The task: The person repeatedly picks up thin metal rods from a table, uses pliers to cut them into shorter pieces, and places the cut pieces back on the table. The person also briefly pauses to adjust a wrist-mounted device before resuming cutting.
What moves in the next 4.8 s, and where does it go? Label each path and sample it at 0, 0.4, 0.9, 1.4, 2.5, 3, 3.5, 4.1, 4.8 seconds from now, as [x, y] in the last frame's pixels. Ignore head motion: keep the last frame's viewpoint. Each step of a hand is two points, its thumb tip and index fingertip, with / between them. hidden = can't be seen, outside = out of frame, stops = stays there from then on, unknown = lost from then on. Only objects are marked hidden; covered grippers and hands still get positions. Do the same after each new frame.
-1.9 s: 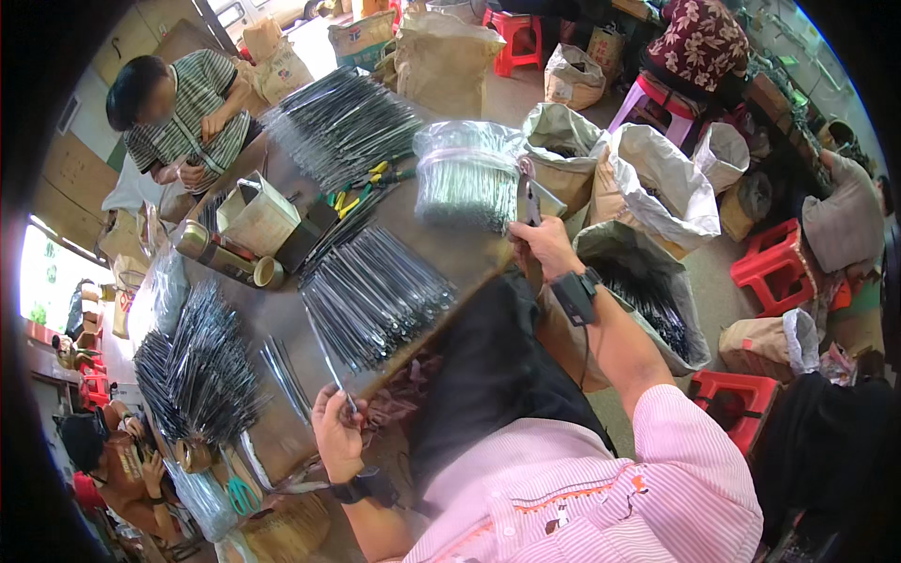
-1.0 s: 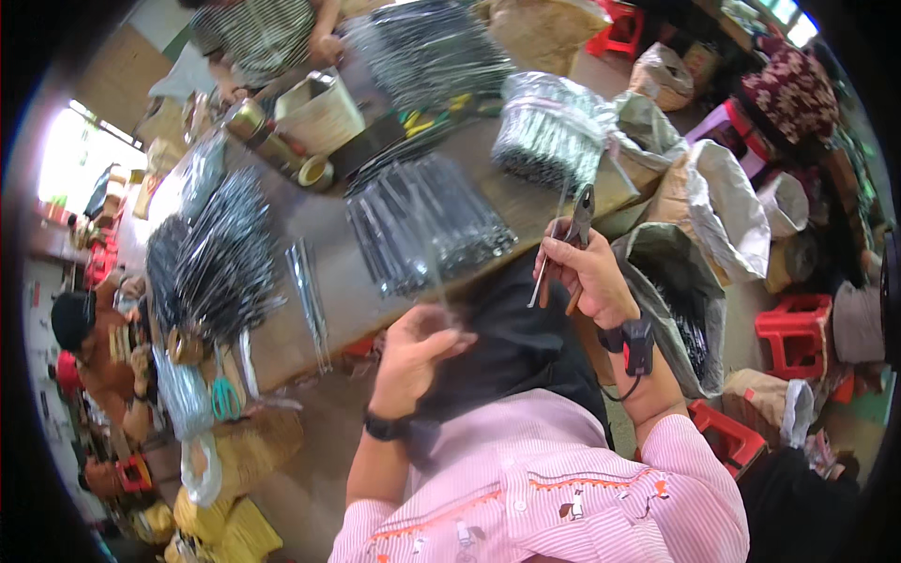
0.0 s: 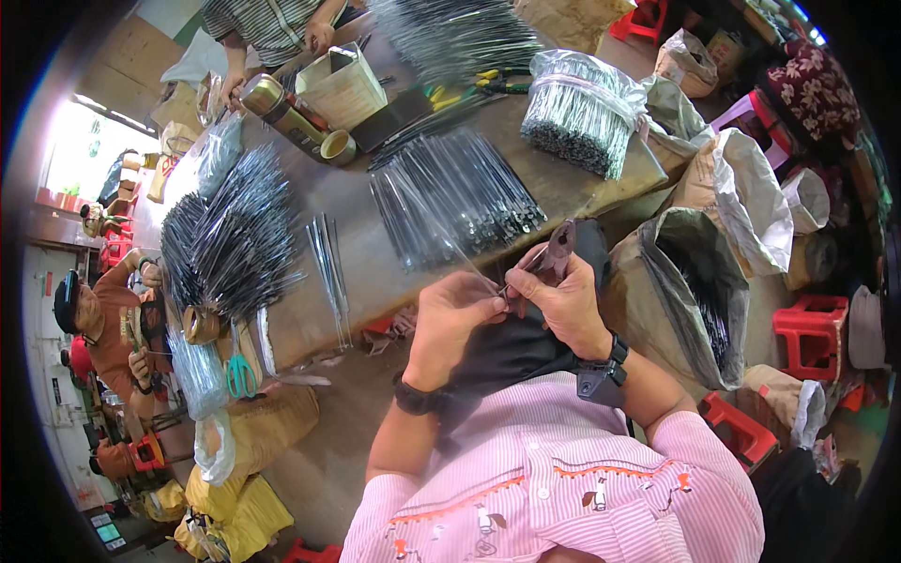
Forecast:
orange-handled pliers: [556, 258] [574, 241] [579, 246] [593, 266] [565, 291] [538, 269] [554, 268] [633, 210] [628, 176]
dark hinged metal rod: [458, 258] [489, 244] [511, 274] [558, 306] [542, 272] hidden hidden hidden hidden
thin silver wire rod: [527, 269] [539, 259] [549, 248] [545, 262] [559, 249] hidden hidden hidden hidden
left hand: [498, 301]/[491, 289] [516, 320]/[514, 296] [518, 298]/[525, 299] [523, 298]/[525, 289] [529, 301]/[523, 272] [378, 301]/[369, 288] [371, 289]/[354, 286] [389, 262]/[379, 257] [368, 294]/[367, 286]
right hand: [516, 270]/[523, 263] [544, 258]/[539, 242] [542, 260]/[541, 257] [599, 252]/[569, 263] [583, 316]/[571, 296] [551, 305]/[533, 276] [564, 308]/[544, 294] [624, 212]/[616, 205] [610, 167]/[605, 174]

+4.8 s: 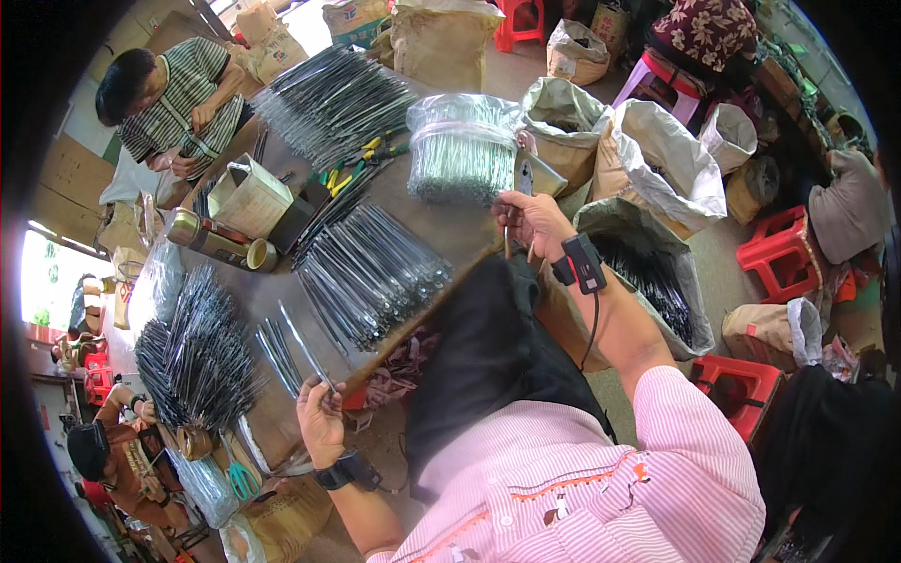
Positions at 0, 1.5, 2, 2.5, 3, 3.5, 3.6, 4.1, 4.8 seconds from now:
orange-handled pliers: [524, 197] [478, 295] [478, 284] [462, 296] [479, 273] [472, 283] [472, 283] [487, 278] [506, 331]
dark hinged metal rod: [306, 349] [375, 340] [384, 345] [400, 322] [414, 365] [407, 352] [409, 351] [422, 352] [517, 391]
thin silver wire rod: hidden [450, 318] [438, 335] [443, 330] [454, 321] [452, 324] [453, 324] [462, 319] [472, 313]
left hand: [322, 383]/[320, 376] [425, 372]/[419, 363] [429, 380]/[421, 362] [431, 370]/[440, 363] [446, 371]/[439, 362] [444, 371]/[448, 341] [446, 371]/[449, 340] [455, 371]/[457, 342] [455, 362]/[456, 335]
right hand: [503, 195]/[501, 203] [448, 324]/[450, 315] [448, 304]/[442, 294] [441, 323]/[442, 319] [453, 291]/[448, 287] [453, 291]/[453, 292] [454, 290]/[453, 292] [473, 284]/[464, 292] [526, 372]/[489, 345]

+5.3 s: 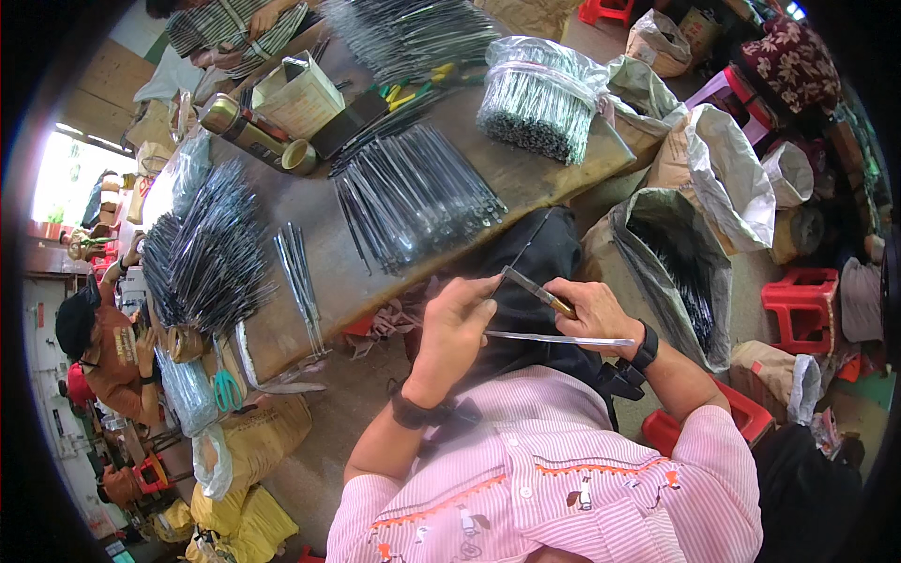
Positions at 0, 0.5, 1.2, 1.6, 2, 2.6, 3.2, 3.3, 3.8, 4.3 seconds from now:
orange-handled pliers: [539, 293] [501, 287] [498, 269] [504, 266] [530, 240] [428, 305] [392, 331] [387, 335] [384, 336] [388, 328]
dark hinged metal rod: [552, 339] [457, 271] [442, 191] hidden hidden hidden hidden hidden hidden hidden
thin silver wire rod: [524, 249] [468, 253] hidden hidden hidden hidden hidden hidden hidden hidden
left hand: [494, 303]/[501, 279] [436, 310]/[429, 288] [297, 298]/[280, 299] [356, 258]/[340, 248] [344, 259]/[332, 254] [410, 271]/[444, 272] [367, 303]/[403, 318] [367, 304]/[402, 317] [376, 312]/[406, 325] [386, 308]/[416, 326]
right hand: [561, 316]/[548, 295] [524, 316]/[509, 295] [517, 320]/[499, 300] [522, 329]/[502, 313] [528, 291]/[520, 267] [432, 334]/[440, 280] unknown

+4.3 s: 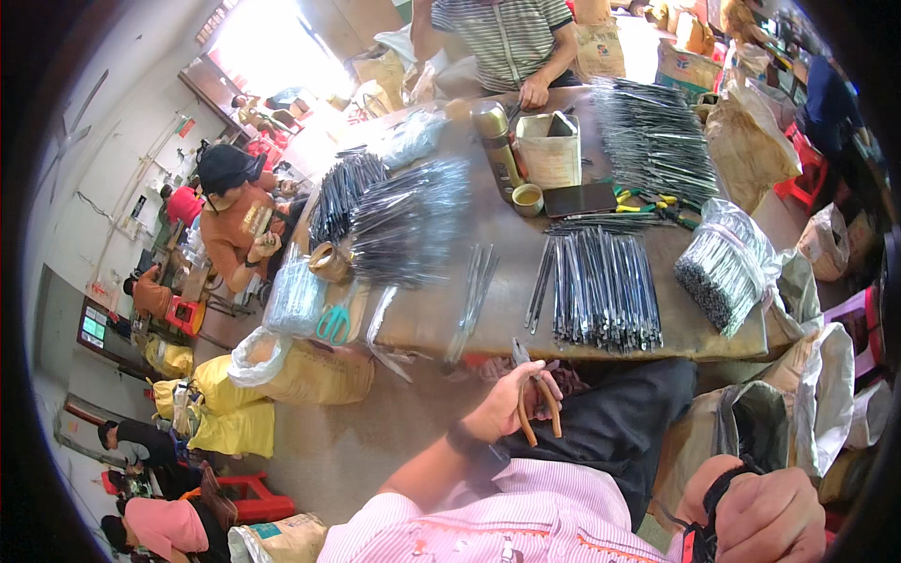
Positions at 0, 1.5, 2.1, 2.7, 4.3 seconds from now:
orange-handled pliers: [529, 377] [535, 380] [537, 378] [539, 375] [730, 379]

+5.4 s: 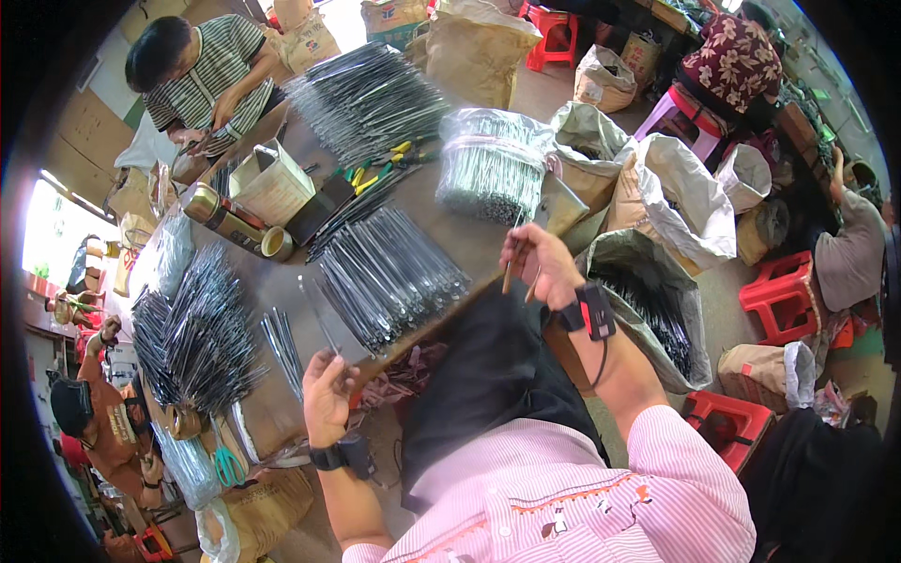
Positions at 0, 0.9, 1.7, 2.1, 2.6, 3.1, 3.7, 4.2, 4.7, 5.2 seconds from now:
orange-handled pliers: [525, 251] [487, 287] [500, 292] [481, 306] [494, 312] [513, 333] [499, 350] [468, 346] [498, 308] [495, 278]
dark hinged metal rod: [320, 318] [391, 320] [379, 347] [409, 332] [439, 384] [514, 404] [521, 393] [417, 349] hidden hidden
thin silver wire rod: [515, 228] [464, 311] [448, 341] [455, 332] [461, 325] [476, 318] [476, 328] [432, 323] hidden hidden
dark hinged metal rod: hidden hidden hidden hidden hidden hidden hidden hidden [297, 361] [420, 331]
left hand: [337, 359]/[336, 352] [417, 386]/[414, 370] [437, 388]/[428, 372] [453, 394]/[451, 375] [444, 370]/[446, 365] [447, 366]/[453, 347] [454, 367]/[460, 351] [411, 384]/[401, 369] [322, 385]/[323, 386] [419, 397]/[416, 394]
right hand: [516, 227]/[512, 237] [464, 308]/[465, 301] [462, 315]/[459, 301] [453, 330]/[451, 322] [470, 325]/[460, 332] [524, 383]/[491, 353] [519, 369]/[504, 351] [490, 368]/[470, 345] [507, 341]/[480, 319] [475, 307]/[470, 292]

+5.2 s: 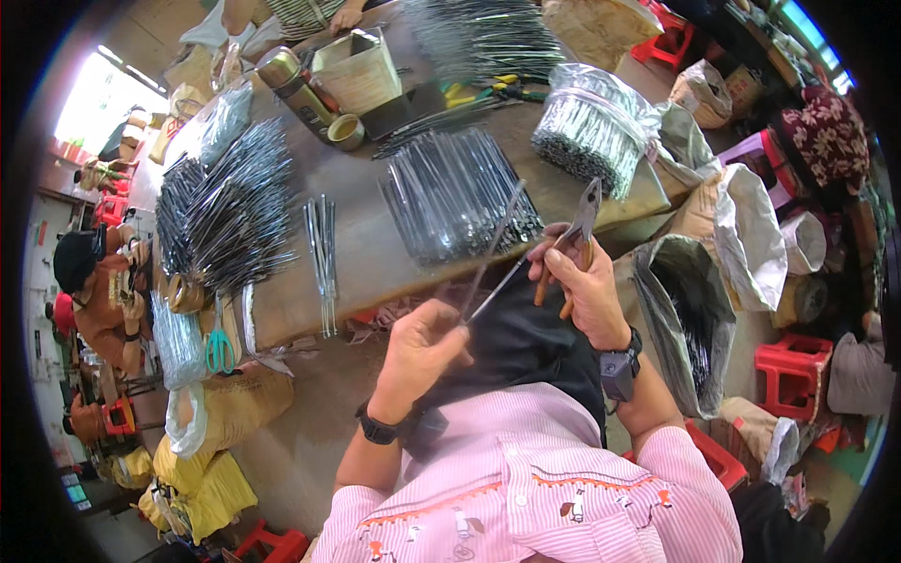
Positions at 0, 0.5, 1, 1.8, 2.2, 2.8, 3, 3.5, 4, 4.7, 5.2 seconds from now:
orange-handled pliers: [580, 232] [599, 242] [609, 264] [598, 273] [598, 272] [587, 277] [587, 275] [615, 259] [641, 240] [624, 273] [622, 279]
dark hinged metal rod: [487, 259] [516, 264] [555, 324] [493, 288] [499, 255] [502, 253] [517, 259] [552, 277] [487, 284] [443, 119] [427, 126]
thin silver wire rod: hidden hidden hidden [516, 300] [507, 287] [529, 288] [538, 295] [550, 298] [568, 262] [570, 303] [575, 315]
left hand: [462, 328]/[459, 324] [480, 334]/[476, 329] [474, 337]/[479, 328] [472, 328]/[464, 329] [477, 326]/[469, 326] [507, 327]/[500, 329] [516, 329]/[509, 328] [515, 342]/[517, 335] [449, 293]/[460, 280] [404, 137]/[403, 133] [352, 146]/[351, 145]
right hand: [553, 253]/[548, 237] [569, 252]/[568, 238] [586, 277]/[585, 258] [577, 287]/[575, 272] [581, 284]/[577, 263] [567, 283]/[555, 279] [553, 282]/[544, 271] [589, 249]/[584, 245] [624, 230]/[620, 227] [614, 266]/[612, 263] [610, 271]/[608, 270]

